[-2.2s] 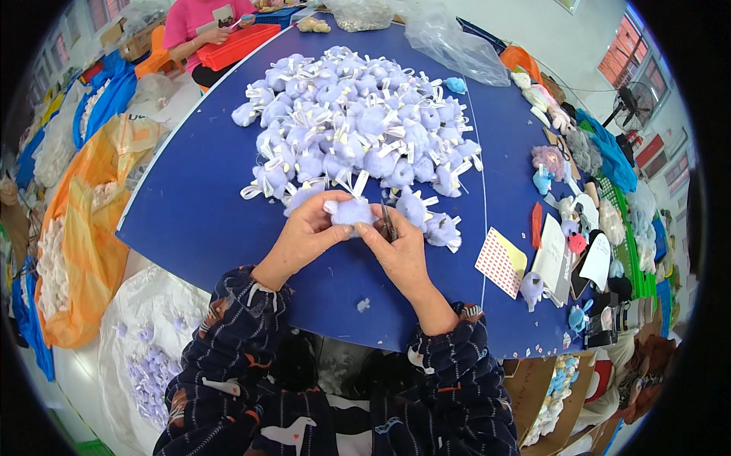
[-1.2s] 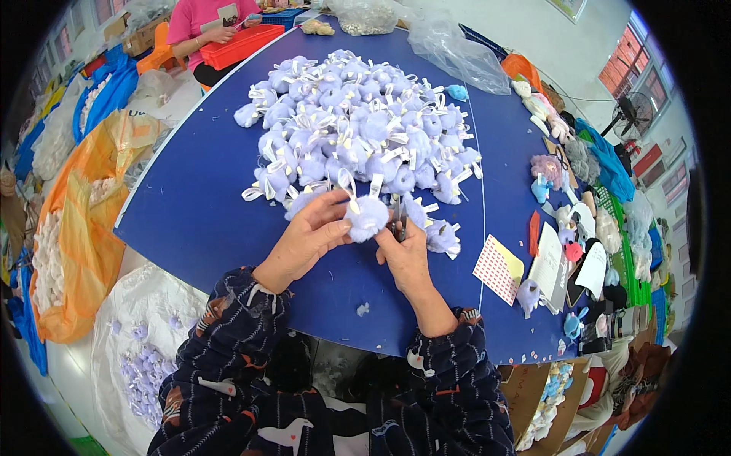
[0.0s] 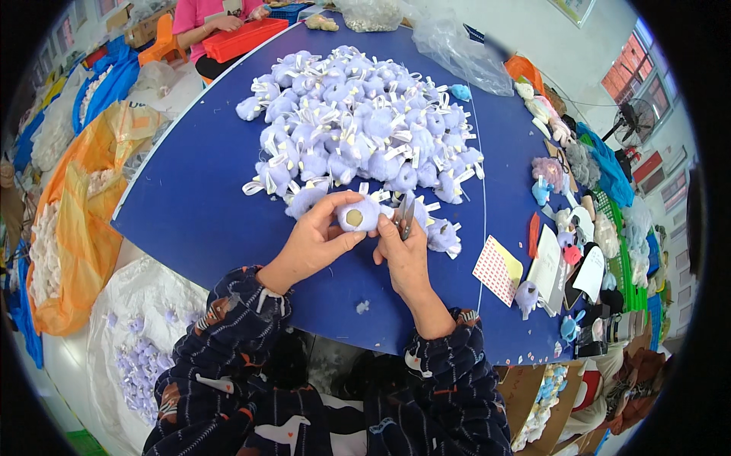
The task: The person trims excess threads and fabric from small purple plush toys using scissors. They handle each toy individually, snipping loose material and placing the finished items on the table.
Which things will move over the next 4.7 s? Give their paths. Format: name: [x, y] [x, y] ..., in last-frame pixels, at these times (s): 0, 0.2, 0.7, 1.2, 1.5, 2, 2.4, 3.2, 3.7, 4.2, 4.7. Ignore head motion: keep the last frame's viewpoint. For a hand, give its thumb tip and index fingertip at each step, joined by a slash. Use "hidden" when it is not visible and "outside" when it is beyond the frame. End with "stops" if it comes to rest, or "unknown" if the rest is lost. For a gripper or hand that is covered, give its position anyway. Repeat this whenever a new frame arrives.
small metal thread snips: [405, 217] [400, 216] [411, 215] [403, 217] [398, 219] [381, 229] [381, 232] [403, 232] [377, 239] [378, 233] [364, 240]
small purple plush toy: [359, 215] [357, 216] [365, 216] [357, 224] [354, 227] [353, 213] [357, 217] [354, 207] [350, 218] [348, 230] [348, 230]
left hand: [358, 231]/[359, 198] [356, 231]/[361, 197] [366, 213]/[371, 202] [354, 214]/[357, 207] [344, 207]/[358, 206] [340, 204]/[357, 191] [346, 215]/[355, 201] [343, 204]/[347, 195] [344, 210]/[343, 219] [347, 217]/[340, 225] [346, 214]/[338, 224]
right hand: [382, 216]/[379, 220] [376, 221]/[376, 223] [388, 217]/[392, 215] [372, 225]/[376, 231] [374, 222]/[375, 226] [356, 234]/[369, 213] [364, 234]/[372, 214] [376, 225]/[384, 220] [366, 239]/[369, 227] [367, 237]/[372, 220] [358, 248]/[366, 238]

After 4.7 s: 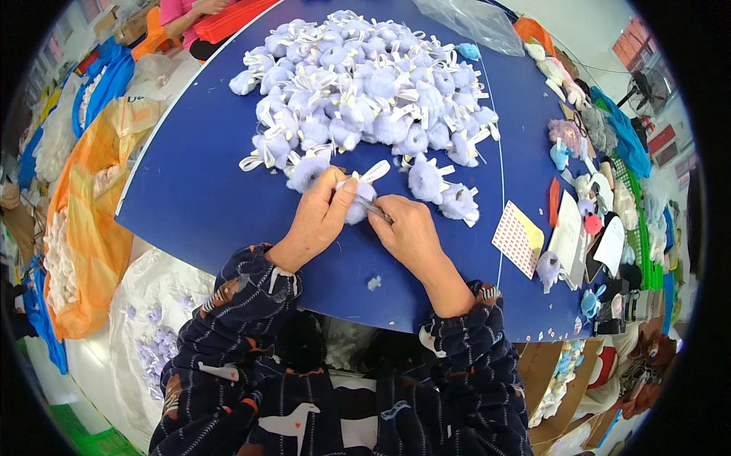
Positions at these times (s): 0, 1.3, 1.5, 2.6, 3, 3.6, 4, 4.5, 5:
small metal thread snips: [375, 210] [399, 190] [392, 193] [397, 198] [399, 199] [394, 201] [390, 198] [397, 195] [397, 185]
small purple plush toy: [356, 201] [369, 203] [364, 198] [367, 176] [366, 177] [352, 183] [360, 191] [370, 194] [368, 195]
left hand: [352, 183]/[345, 194] [363, 211]/[374, 183] [364, 210]/[369, 185] [353, 186]/[358, 163] [354, 185]/[363, 169] [344, 183]/[357, 162] [352, 199]/[361, 168] [355, 193]/[368, 173] [351, 201]/[368, 174]
right hand: [369, 219]/[376, 208] [385, 198]/[386, 196] [379, 200]/[381, 197] [371, 200]/[385, 180] [374, 199]/[387, 182] [373, 201]/[379, 180] [375, 205]/[381, 182] [381, 200]/[382, 182] [379, 194]/[376, 183]

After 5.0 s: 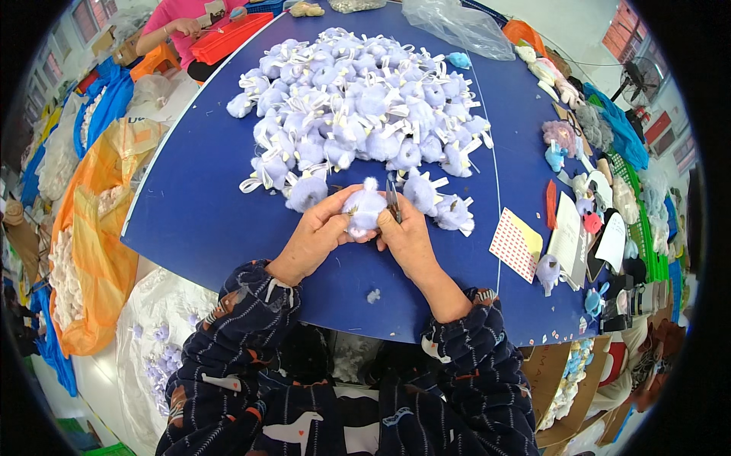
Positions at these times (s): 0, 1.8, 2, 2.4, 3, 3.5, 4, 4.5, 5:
small metal thread snips: [393, 199] [387, 217] [377, 225] [368, 228] [386, 213] [364, 223] [383, 212] [369, 218] [390, 220]
small purple plush toy: [364, 211] [358, 206] [359, 210] [356, 205] [354, 211] [353, 219] [352, 216] [342, 221] [349, 207]
left hand: [348, 218]/[363, 191] [354, 216]/[357, 183] [351, 203]/[362, 190] [346, 202]/[358, 193] [343, 204]/[356, 193] [343, 203]/[366, 193] [342, 202]/[355, 197] [327, 202]/[339, 199] [334, 197]/[344, 182]
right hand: [376, 209]/[372, 199] [372, 223]/[383, 202] [372, 223]/[378, 208] [374, 222]/[375, 203] [372, 212]/[373, 216] [364, 227]/[375, 224] [364, 216]/[367, 220] [352, 232]/[353, 219] [370, 210]/[374, 206]

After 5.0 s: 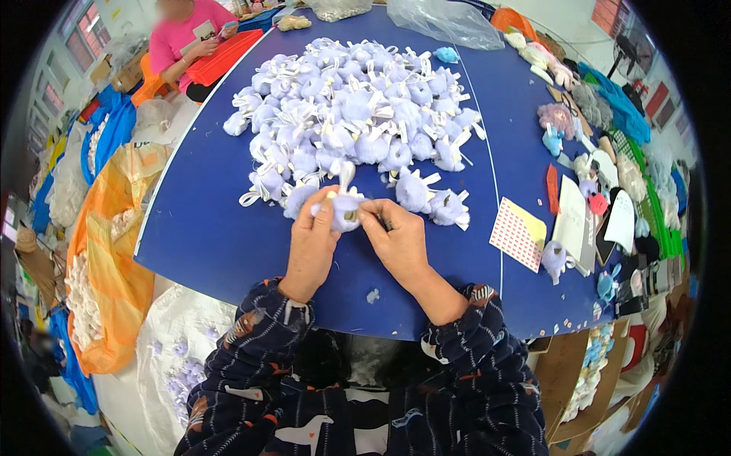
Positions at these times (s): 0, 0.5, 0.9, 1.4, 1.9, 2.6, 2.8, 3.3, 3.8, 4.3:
small metal thread snips: [383, 221] [400, 198] [390, 202] [374, 225] [394, 204] [385, 218] [384, 225] [384, 215] [382, 183] [380, 148]
small purple plush toy: [342, 212] [347, 217] [354, 215] [347, 229] [129, 389] hidden hidden hidden hidden hidden
small purple plush toy: [299, 201] [299, 201] [299, 201] [299, 201] [303, 201] [348, 215] [344, 220] [359, 218] [429, 210] [429, 210]
left hand: [326, 204]/[336, 188] [352, 217]/[353, 196] [344, 215]/[352, 196] [350, 219]/[362, 209] [293, 218]/[287, 191] [338, 231]/[339, 206] [314, 213]/[320, 207] [273, 224]/[314, 214] unknown
right hand: [362, 213]/[366, 208] [369, 205]/[375, 207] [362, 219]/[371, 215] [356, 230]/[365, 221] [367, 208]/[365, 209] [362, 228]/[365, 206] [363, 227]/[368, 209] [373, 223]/[383, 208] [408, 186]/[423, 173] [359, 154]/[366, 151]

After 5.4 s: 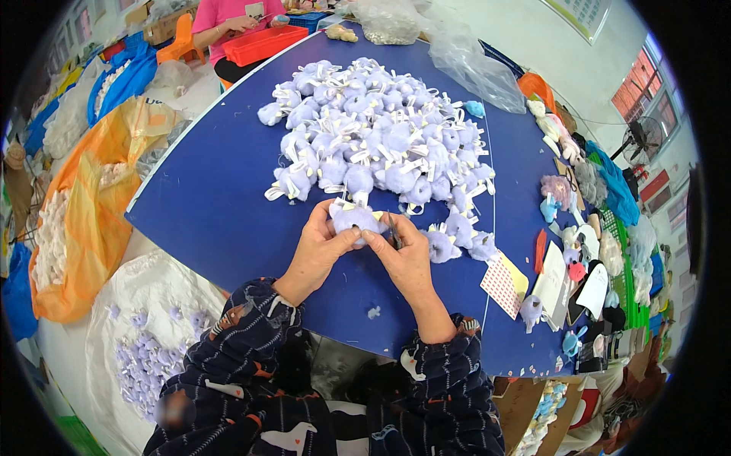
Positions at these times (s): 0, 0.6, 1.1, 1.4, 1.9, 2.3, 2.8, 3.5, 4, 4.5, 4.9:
small metal thread snips: [391, 236] [411, 223] [409, 227] [407, 227] [373, 246] [411, 223] [400, 231] [374, 257] [405, 192] [392, 228] [416, 232]
small purple plush toy: [355, 221] [372, 244] [253, 253] hidden hidden hidden hidden hidden hidden hidden hidden
small purple plush toy: [294, 182] [294, 182] [294, 182] [302, 182] [351, 243] [373, 224] [361, 223] [355, 250] [93, 326] hidden hidden
small purple plush toy: [401, 178] [401, 178] [401, 178] [401, 178] [401, 178] [401, 178] [401, 178] [401, 178] [398, 176] [362, 213] [364, 224]
left hand: [356, 229]/[347, 201] [369, 252]/[375, 226] [226, 260]/[253, 224] [276, 209]/[276, 171] [350, 235]/[353, 222] [356, 221]/[358, 208] [360, 229]/[359, 207] [366, 257]/[367, 239] [275, 213]/[327, 217] [349, 213]/[359, 199] [357, 232]/[356, 204]
right hand: [366, 234]/[376, 218] [389, 220]/[382, 227] [391, 222]/[380, 230] [387, 223]/[377, 232] [354, 244]/[359, 219] [384, 217]/[385, 207] [372, 228]/[381, 221] [367, 245]/[368, 235] [391, 190]/[416, 171] [371, 228]/[375, 212] [387, 229]/[385, 224]

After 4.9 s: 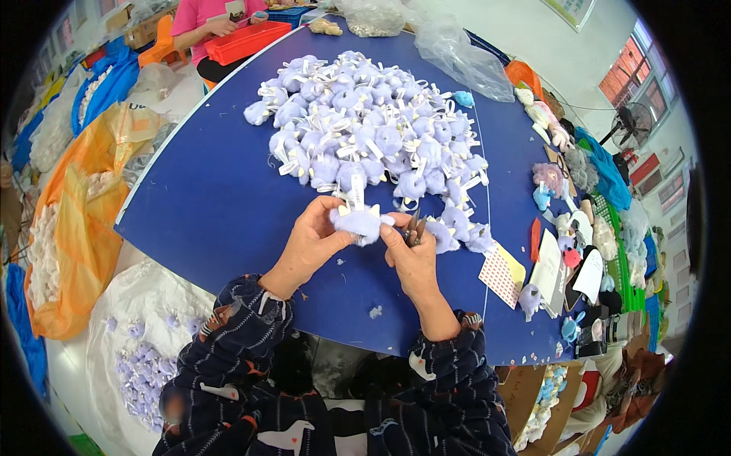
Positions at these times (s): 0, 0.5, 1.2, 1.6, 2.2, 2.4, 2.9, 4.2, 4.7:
small metal thread snips: [412, 228] [416, 229] [398, 243] [417, 225] [420, 203] [408, 221] [427, 215] [405, 231] [386, 242]
small purple plush toy: [360, 223] [362, 241] [367, 250] [374, 247] hidden hidden hidden hidden hidden
small purple plush toy: [410, 185] [410, 185] [410, 185] [410, 185] [408, 185] [365, 220] [362, 220] [352, 229] [350, 231]
left hand: [352, 231]/[349, 202] [356, 252]/[365, 222] [358, 258]/[377, 248] [362, 256]/[379, 248] [345, 246]/[356, 227] [357, 242]/[351, 200] [352, 232]/[358, 206] [351, 237]/[348, 209] [350, 240]/[354, 213]
right hand: [383, 227]/[380, 221] [384, 227]/[382, 226] [376, 240]/[377, 233] [393, 221]/[380, 233] [410, 202]/[416, 209] [387, 229]/[388, 231] [401, 217]/[392, 216] [377, 233]/[377, 223] [361, 245]/[367, 226]

